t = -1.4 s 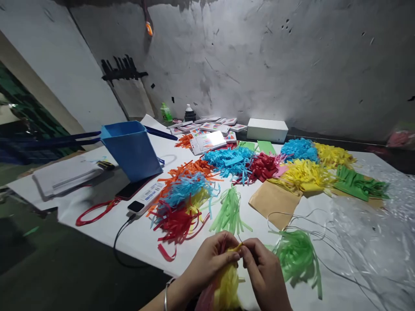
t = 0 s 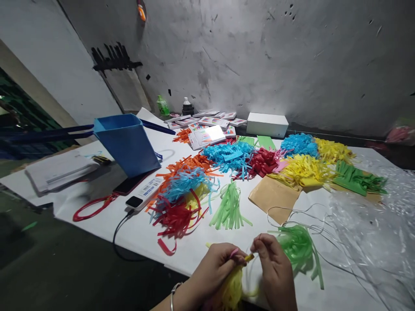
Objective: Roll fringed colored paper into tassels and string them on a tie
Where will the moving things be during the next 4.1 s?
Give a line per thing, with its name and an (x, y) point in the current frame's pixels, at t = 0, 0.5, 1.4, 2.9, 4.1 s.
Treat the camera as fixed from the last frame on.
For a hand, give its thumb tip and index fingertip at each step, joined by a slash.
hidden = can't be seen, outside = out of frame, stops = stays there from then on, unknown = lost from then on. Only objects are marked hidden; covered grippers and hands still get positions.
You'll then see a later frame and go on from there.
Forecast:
yellow paper tassel: (231, 288) (237, 289) (243, 290) (214, 283) (231, 287)
pink paper tassel: hidden (212, 300) (215, 297) (208, 285) (215, 285)
left hand: (244, 255)/(249, 265) (243, 256)/(247, 241) (228, 263)/(240, 234) (230, 238)/(227, 250) (233, 257)/(234, 239)
right hand: (258, 242)/(252, 246) (244, 252)/(235, 242) (241, 261)/(235, 272) (233, 254)/(231, 263) (239, 256)/(243, 274)

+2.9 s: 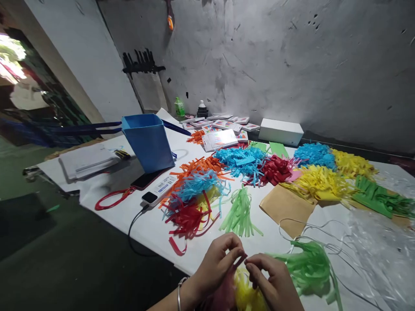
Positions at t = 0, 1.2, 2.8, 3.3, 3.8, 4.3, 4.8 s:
yellow paper tassel: (247, 295) (259, 301) (263, 301) (295, 270) (319, 245) (379, 287) (379, 287)
pink paper tassel: (224, 293) (229, 294) (235, 299) (276, 274) (310, 253) (318, 262) (318, 262)
red paper tassel: (186, 219) (186, 219) (186, 219) (186, 219) (186, 219) (178, 212) (217, 247)
green paper tassel: (309, 269) (309, 269) (309, 269) (309, 269) (331, 234) (336, 233) (336, 233)
white string with needle tip: (295, 239) (298, 238) (298, 239) (247, 255) (257, 240) (282, 236) (287, 235)
left hand: (245, 245)/(240, 258) (246, 266)/(248, 247) (255, 263)/(251, 264) (231, 231)/(232, 240) (233, 231)/(236, 240) (201, 210)/(204, 214) (230, 230)/(226, 214)
right hand: (246, 263)/(243, 273) (252, 266)/(256, 286) (257, 263)/(250, 263) unknown

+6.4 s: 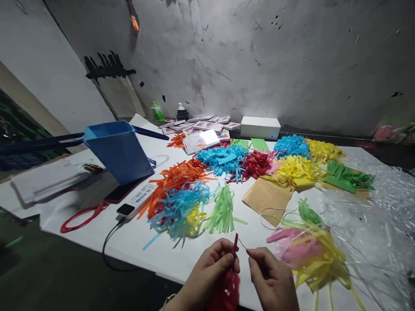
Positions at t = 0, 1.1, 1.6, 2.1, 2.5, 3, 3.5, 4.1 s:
red paper tassel: (227, 289) (217, 273) (236, 308) stops
light blue paper tassel: (187, 200) (187, 200) (190, 198) (212, 223) (219, 257) (228, 286) (226, 277) (226, 276)
white string with needle tip: (267, 225) (262, 225) (262, 222) (261, 218) (265, 225) stops
left hand: (234, 253)/(234, 252) (237, 274)/(245, 275) (202, 188)/(200, 188) (205, 217)/(205, 215) (213, 238)/(214, 236) (235, 255)/(239, 263) (230, 255)/(233, 254) (228, 255)/(231, 253)
right hand: (250, 258)/(245, 259) (240, 251)/(241, 257) unknown

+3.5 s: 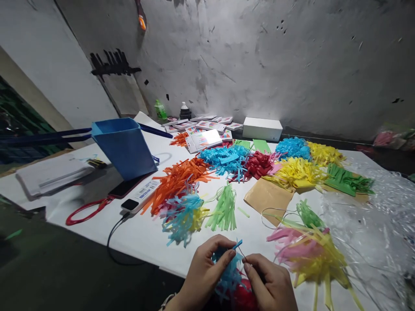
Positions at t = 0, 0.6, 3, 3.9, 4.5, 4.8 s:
light blue paper tassel: (228, 272) (228, 271) hidden (267, 235) stops
orange paper tassel: (185, 173) (185, 173) (184, 171) (208, 223) (232, 289) (232, 301)
white string with needle tip: (266, 223) (265, 222) hidden (266, 217) (285, 250) (288, 245)
left hand: (234, 250)/(237, 250) (232, 249)/(234, 248) (193, 164)/(190, 161) (211, 216)/(213, 210) (236, 263)/(241, 256) (244, 259)/(242, 268)

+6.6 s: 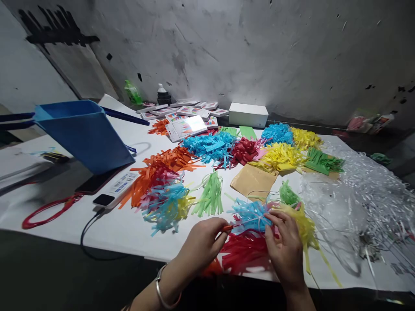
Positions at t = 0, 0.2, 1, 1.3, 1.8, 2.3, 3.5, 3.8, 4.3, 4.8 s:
red paper tassel: (245, 251) (245, 251) (245, 251) (245, 251) (245, 251) (245, 251) (245, 251) (245, 251) (251, 270) (316, 244)
light blue paper tassel: (250, 216) (250, 216) (250, 216) (250, 216) (250, 216) (250, 216) (250, 216) (250, 216) (242, 216) (309, 194)
orange paper tassel: (211, 266) (214, 259) (187, 282) (181, 293) (194, 286) (199, 283) (215, 260) (211, 261) (228, 245) (295, 215)
green paper tassel: (289, 194) (289, 194) (289, 194) (289, 194) (289, 194) (289, 194) (289, 194) (289, 194) (289, 194) (298, 189)
white string with needle tip: (259, 220) (273, 219) (261, 217) (261, 218) (262, 222) (265, 233) (261, 219) (262, 219) (221, 211) (250, 202)
left hand: (226, 231)/(232, 236) (223, 237)/(230, 239) (206, 251)/(211, 260) (210, 236)/(212, 240) (212, 232)/(214, 245) (214, 235)/(217, 239) (221, 250)/(229, 255) (221, 241)/(222, 237) (179, 199)/(171, 195) (165, 185)/(159, 188)
right hand: (268, 228)/(264, 219) (248, 241)/(237, 220) (217, 252)/(211, 251) (232, 240)/(233, 252) (230, 251)/(230, 266) (233, 252)/(234, 268) (225, 240)/(223, 245) (225, 240)/(224, 248) (250, 231)/(248, 235) (315, 197)/(308, 193)

